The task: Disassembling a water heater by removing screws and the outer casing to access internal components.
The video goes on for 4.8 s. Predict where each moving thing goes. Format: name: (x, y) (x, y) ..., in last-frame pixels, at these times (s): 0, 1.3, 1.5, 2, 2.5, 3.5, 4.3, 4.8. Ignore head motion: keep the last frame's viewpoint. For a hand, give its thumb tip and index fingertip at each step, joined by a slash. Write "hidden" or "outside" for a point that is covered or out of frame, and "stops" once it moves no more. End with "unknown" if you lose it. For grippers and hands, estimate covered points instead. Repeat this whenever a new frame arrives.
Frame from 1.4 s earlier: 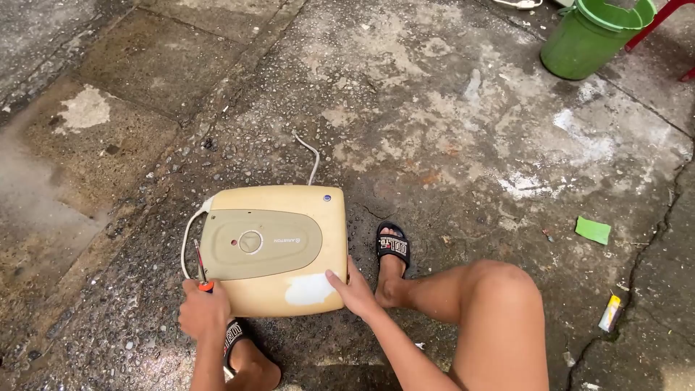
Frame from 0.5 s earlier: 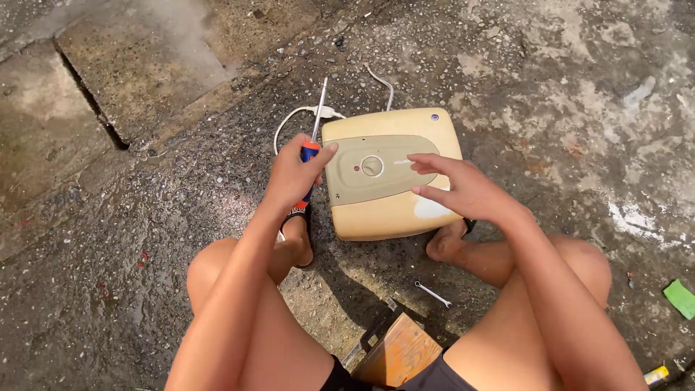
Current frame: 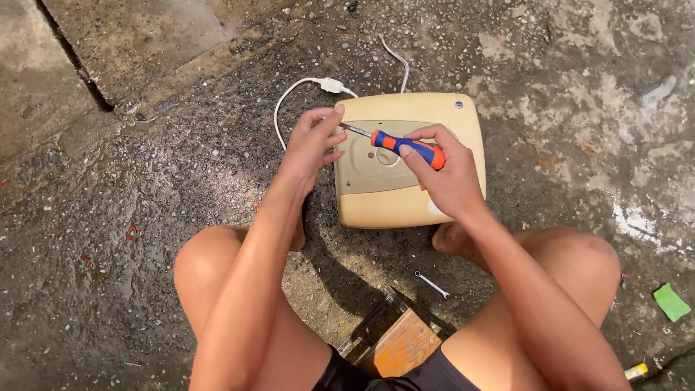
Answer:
orange and blue screwdriver: (400, 147) hidden hidden (353, 160) (364, 160) hidden (351, 106) (357, 106)
left hand: (341, 109)/(332, 114) (356, 184)/(364, 168) (355, 182)/(355, 172) (365, 176)/(351, 165) (367, 169)/(363, 163) (354, 118)/(359, 113) (360, 116)/(361, 105) (367, 117)/(357, 100)
right hand: (406, 151)/(410, 140) (359, 173)/(371, 165) (365, 179)/(361, 152) (360, 169)/(377, 153) (376, 167)/(370, 145) (344, 85)/(374, 87) (363, 109)/(360, 82) (359, 91)/(373, 77)

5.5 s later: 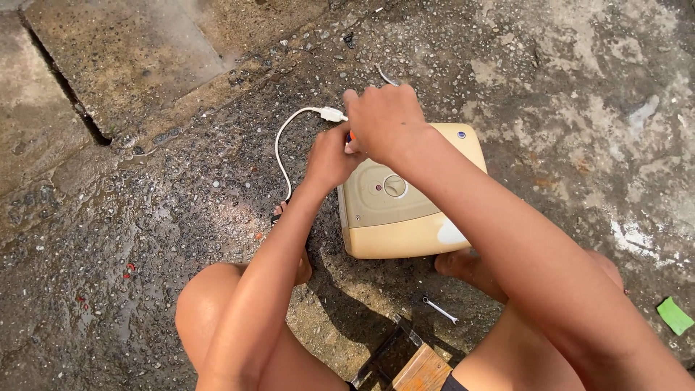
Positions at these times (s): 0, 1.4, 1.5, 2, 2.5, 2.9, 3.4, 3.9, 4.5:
orange and blue screwdriver: (350, 139) (353, 130) (351, 143) (356, 144) (364, 139) (367, 122) (343, 109) (316, 174) (343, 162)
left hand: (361, 152)/(354, 149) (362, 149)/(357, 139) (363, 148)/(359, 140) (363, 149)/(359, 143) (370, 152)/(364, 139) (370, 136)/(366, 124) (362, 123)/(354, 110) (338, 189)/(315, 180) (364, 182)/(339, 173)
right hand: (354, 142)/(372, 116) (351, 145)/(376, 109) (358, 127)/(376, 119) (372, 144)/(362, 121) (380, 153)/(354, 101) (450, 189)/(447, 157) (407, 184)/(400, 180) (397, 215)/(388, 203) (442, 205)/(431, 193)

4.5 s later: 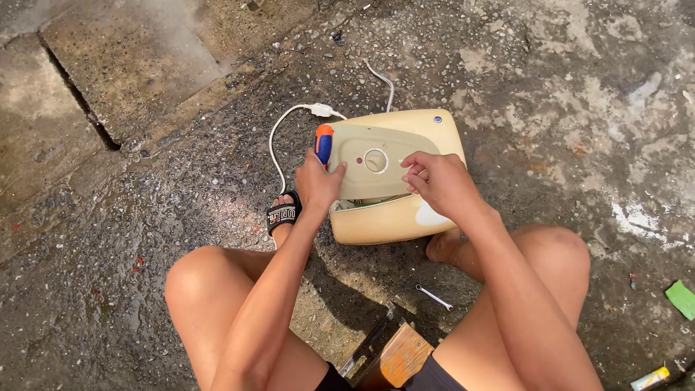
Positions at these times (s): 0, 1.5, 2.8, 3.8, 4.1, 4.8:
oval-ended heater cover panel: (384, 162) (386, 79) (482, 164) (415, 159) (486, 117) (518, 256)
orange and blue screwdriver: (324, 148) (303, 128) (371, 201) (299, 160) (325, 128) (283, 164)
left hand: (345, 166)/(322, 160) (353, 125)/(323, 128) (391, 166)/(371, 179) (349, 168)/(318, 160) (353, 142)/(335, 119) (302, 176)/(294, 175)
right hand: (415, 181)/(404, 170) (378, 147)/(384, 171) (389, 143)/(374, 147) (524, 136)/(462, 172) (557, 167)/(564, 190) (506, 290)/(508, 299)

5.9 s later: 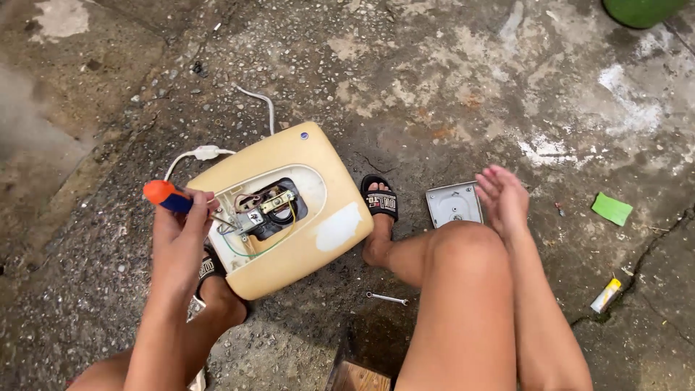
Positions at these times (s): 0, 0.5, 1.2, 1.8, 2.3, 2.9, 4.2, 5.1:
orange and blue screwdriver: (176, 201) (211, 208) (215, 210) (230, 221) (221, 218) (226, 220) (221, 215) (216, 203)
left hand: (199, 194)/(198, 195) (226, 213)/(218, 211) (230, 222)/(226, 202) (245, 231)/(243, 211) (240, 227)/(232, 219) (242, 224)/(234, 214) (245, 227)/(230, 216) (230, 219)/(221, 214)
right hand: (501, 174)/(494, 167) (208, 223)/(183, 186) (204, 220)/(195, 202) (226, 217)/(213, 214) (226, 245)/(203, 212) (224, 237)/(205, 214) (220, 220)/(226, 207) (235, 209)/(241, 190)

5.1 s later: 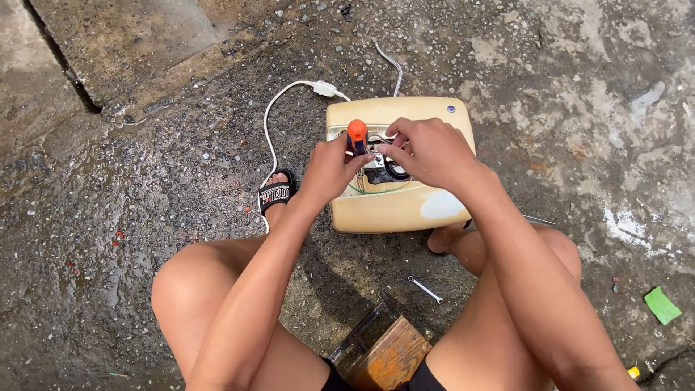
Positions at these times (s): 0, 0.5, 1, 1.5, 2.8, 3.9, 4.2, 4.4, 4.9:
orange and blue screwdriver: (358, 140) (323, 100) (274, 124) (287, 114) (356, 127) (356, 131) (357, 132) (358, 128) (358, 126)
left hand: (364, 159)/(356, 153) (353, 119)/(346, 117) (296, 142)/(291, 142) (303, 125)/(299, 123) (353, 149)/(352, 142) (357, 148)/(354, 133) (358, 153)/(356, 139) (358, 148)/(348, 136) (365, 148)/(352, 135)
right hand: (390, 151)/(393, 138) (405, 174)/(400, 169) (524, 269)/(519, 264) (521, 269)/(519, 262) (367, 121)/(361, 106) (359, 142)/(357, 116) (366, 121)/(359, 115) (357, 136)/(360, 108) (356, 127)/(363, 115)

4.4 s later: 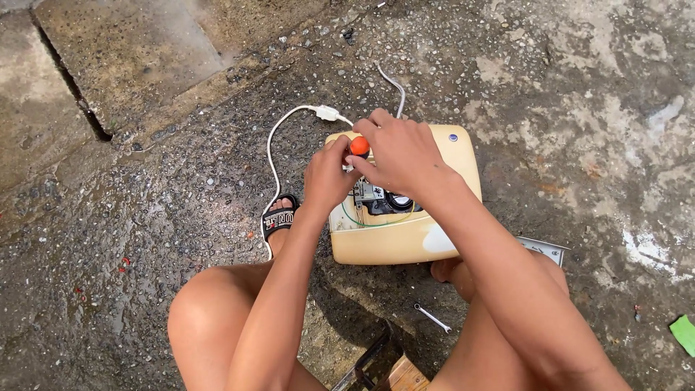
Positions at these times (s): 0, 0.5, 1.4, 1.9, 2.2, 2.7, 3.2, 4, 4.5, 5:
right hand: (357, 160)/(361, 131) (356, 151)/(364, 139) (362, 157)/(359, 154) (358, 164)/(358, 145) (362, 157)/(354, 154) (355, 169)/(363, 133) (353, 150)/(373, 143) (370, 160)/(362, 144) (364, 159)/(363, 145) (360, 154)/(368, 144)

